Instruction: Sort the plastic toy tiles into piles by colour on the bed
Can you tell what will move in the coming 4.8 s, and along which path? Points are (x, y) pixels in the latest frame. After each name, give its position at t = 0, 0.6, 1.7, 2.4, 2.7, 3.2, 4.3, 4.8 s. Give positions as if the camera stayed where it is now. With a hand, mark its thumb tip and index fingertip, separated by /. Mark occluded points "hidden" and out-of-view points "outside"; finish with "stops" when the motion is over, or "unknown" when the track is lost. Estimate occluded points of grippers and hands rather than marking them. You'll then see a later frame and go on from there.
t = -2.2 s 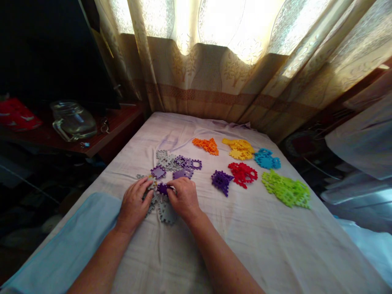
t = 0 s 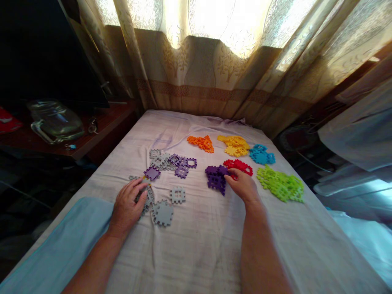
purple open frame tile: (192, 163) (192, 163) (165, 187) (210, 164) hidden hidden hidden hidden
purple window tile: hidden hidden (171, 177) (171, 177) (171, 177) (171, 177) (170, 178) (203, 167)
left hand: (145, 192)/(147, 184) (145, 191)/(147, 184) (156, 198)/(156, 184) (152, 194)/(155, 189) stops
right hand: (226, 176)/(226, 172) (206, 169)/(204, 165) (166, 196)/(167, 187) (210, 167)/(213, 164) (196, 172)/(195, 167) (189, 179)/(189, 171) (175, 183)/(175, 177) (205, 172)/(207, 169)

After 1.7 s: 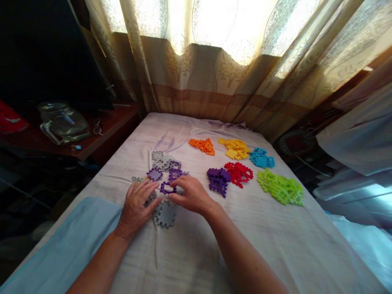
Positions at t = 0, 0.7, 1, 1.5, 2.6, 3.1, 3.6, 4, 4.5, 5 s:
purple open frame tile: (168, 188) (212, 167) hidden hidden hidden hidden hidden hidden hidden hidden
purple window tile: (175, 176) (175, 176) (175, 176) (175, 176) (173, 179) (206, 169) hidden hidden hidden hidden
purple open frame tile: (175, 166) (175, 166) (175, 166) (175, 166) (175, 166) (175, 166) (175, 166) (173, 166) (198, 164) (209, 169)
right hand: (169, 197)/(169, 188) (212, 169)/(215, 167) (198, 174)/(197, 169) (191, 181)/(191, 173) (177, 184)/(177, 179) (207, 174)/(209, 171) (204, 172)/(203, 169) (178, 173)/(177, 163) (203, 172)/(205, 165) (209, 174)/(210, 168)

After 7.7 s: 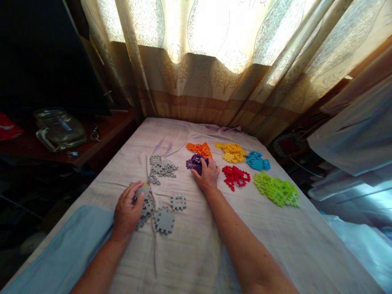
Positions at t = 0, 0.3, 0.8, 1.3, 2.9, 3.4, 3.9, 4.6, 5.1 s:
large solid grey tile: (164, 220) (164, 220) (164, 220) (164, 220) (164, 220) (166, 219) (183, 201) (191, 211) (198, 208)
grey square lattice tile: (156, 160) (156, 160) (156, 160) (156, 160) (156, 160) (156, 160) (163, 165) (175, 176) (175, 176)
bunch of grey tiles: (146, 208) (146, 208) (146, 208) (146, 208) (146, 208) (151, 203) (162, 205) stops
left hand: (141, 193)/(142, 185) (131, 192)/(132, 181) (134, 192)/(134, 182) (145, 196)/(144, 182) (156, 202)/(156, 187) (166, 224)/(163, 193) (169, 170)/(162, 159) (160, 184)/(155, 174) (154, 195)/(153, 184)
right hand: (194, 169)/(200, 159) (169, 177)/(164, 174) (147, 191)/(147, 187) (153, 194)/(153, 186) unknown

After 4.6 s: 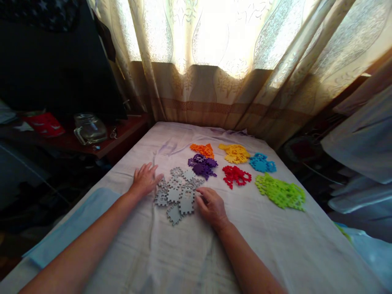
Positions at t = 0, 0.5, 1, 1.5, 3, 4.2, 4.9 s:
large solid grey tile: (187, 203) (194, 200) (218, 193) hidden hidden hidden hidden
grey window tile: (183, 195) (183, 195) (183, 195) (183, 195) (183, 195) (193, 208) (217, 199)
left hand: (162, 177)/(159, 169) (155, 184)/(156, 176) (143, 195)/(144, 185) (148, 187)/(150, 177) (151, 184)/(155, 176) (151, 193)/(157, 184) (152, 193)/(156, 184)
right hand: (198, 197)/(194, 191) (194, 207)/(197, 193) (218, 198)/(221, 188) (212, 190)/(206, 184) (197, 200)/(196, 194) (191, 212)/(194, 201) (215, 200)/(220, 193)

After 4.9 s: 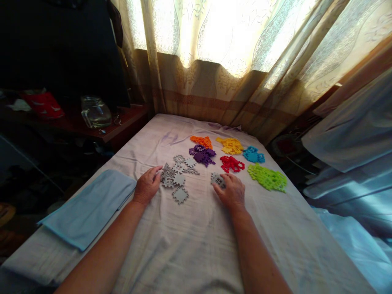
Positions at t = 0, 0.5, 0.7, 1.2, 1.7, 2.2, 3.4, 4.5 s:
solid grey square tile: (180, 194) (179, 194) (187, 195) (225, 183) (223, 189) hidden hidden hidden
solid grey square tile: (179, 179) (179, 179) (179, 179) (179, 179) (180, 178) (207, 174) hidden hidden
right hand: (215, 182)/(219, 176) (177, 202)/(182, 197) (188, 199)/(189, 193) (223, 183)/(226, 179) (183, 186)/(184, 178) (202, 176)/(203, 171) (198, 177)/(196, 176) (191, 170)/(195, 169)

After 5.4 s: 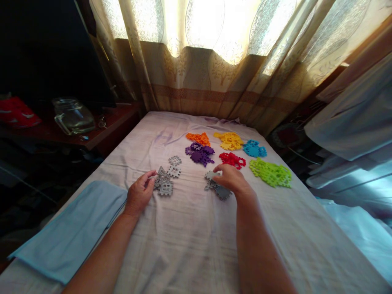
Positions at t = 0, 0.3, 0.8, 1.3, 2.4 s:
grey lattice tile: (174, 171) (174, 172) (199, 169) (219, 176) hidden
grey square lattice tile: (175, 161) (175, 161) (175, 161) (175, 161) (200, 172)
right hand: (214, 177)/(212, 173) (181, 177)/(181, 171) (202, 175)/(203, 170) (223, 180)/(222, 176) (200, 178)/(200, 167)

